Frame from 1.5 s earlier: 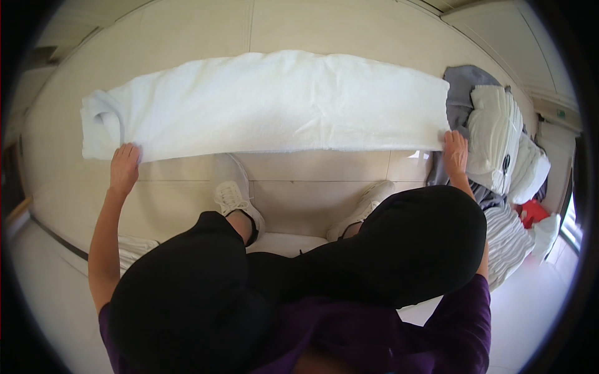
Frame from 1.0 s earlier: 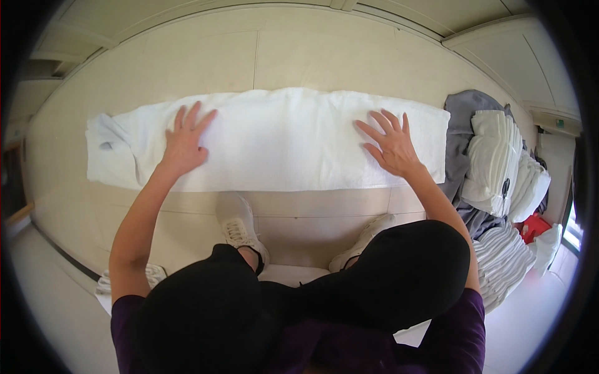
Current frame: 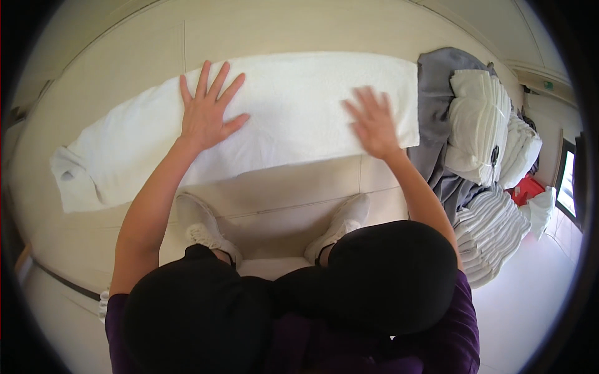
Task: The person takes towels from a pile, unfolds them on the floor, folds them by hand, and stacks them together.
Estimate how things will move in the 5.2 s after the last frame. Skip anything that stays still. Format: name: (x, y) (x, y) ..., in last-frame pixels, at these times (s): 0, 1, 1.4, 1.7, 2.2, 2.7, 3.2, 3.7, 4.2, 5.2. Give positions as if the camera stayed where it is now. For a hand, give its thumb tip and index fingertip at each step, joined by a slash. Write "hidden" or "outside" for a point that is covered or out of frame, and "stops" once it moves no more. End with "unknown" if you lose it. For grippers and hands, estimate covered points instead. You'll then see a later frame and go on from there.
white towel with LAVANDE lettering: (245, 117) (180, 136) (169, 135) (173, 133) (166, 137) (165, 138) (199, 125) (172, 139) (164, 141) (202, 122)
left hand: (243, 115)/(244, 76) (271, 133)/(291, 117) (241, 118)/(247, 107) (239, 116)/(236, 107) (231, 62)/(219, 46) (187, 125)/(179, 112) (154, 181)/(148, 174) (157, 154)/(145, 140) (116, 151)/(104, 138) (119, 167)/(103, 158)
right hand: (364, 113)/(362, 91) (358, 132)/(369, 101) (306, 102)/(302, 70) (295, 91)/(294, 59) (273, 132)/(268, 97) (330, 87)/(334, 88) (291, 67)/(266, 45) (101, 119)/(91, 117) (116, 184)/(97, 172) (248, 137)/(240, 120)

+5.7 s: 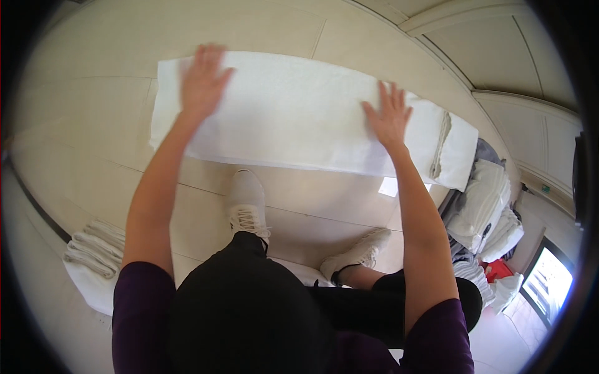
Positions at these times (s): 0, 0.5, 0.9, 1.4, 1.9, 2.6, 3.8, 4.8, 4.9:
white towel with LAVANDE lettering: (309, 114) (321, 115) (316, 113) (325, 115) (383, 130) (369, 129) (365, 123) (377, 125) (369, 126)
left hand: (231, 72)/(223, 49) (168, 121)/(161, 121) (165, 134)/(168, 121) (158, 138)/(162, 127) (318, 134)/(313, 98) (267, 56)/(264, 51) (277, 72)/(277, 53) (259, 106)/(250, 101) (246, 103)/(241, 96)
right hand: (357, 106)/(377, 81) (234, 162)/(225, 137) (220, 164)/(221, 148) (241, 166)/(244, 159) (344, 129)/(327, 125) (329, 149)/(323, 143) (322, 121)/(340, 96) (314, 118)/(324, 87) (346, 113)/(350, 97)

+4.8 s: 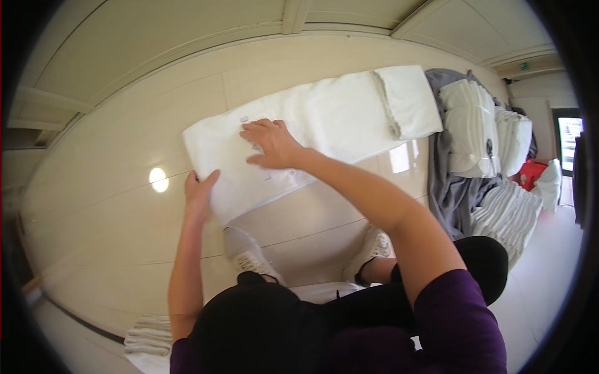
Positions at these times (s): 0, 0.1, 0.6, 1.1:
white towel with LAVANDE lettering: (314, 129) (307, 135) (238, 145) (229, 161)
left hand: (213, 173)/(207, 172) (203, 176)/(199, 172) (172, 166)/(153, 155) (231, 200)/(232, 184)
right hand: (254, 159)/(248, 130) (275, 139)/(272, 123) (370, 134)/(370, 132) (368, 131)/(352, 117)

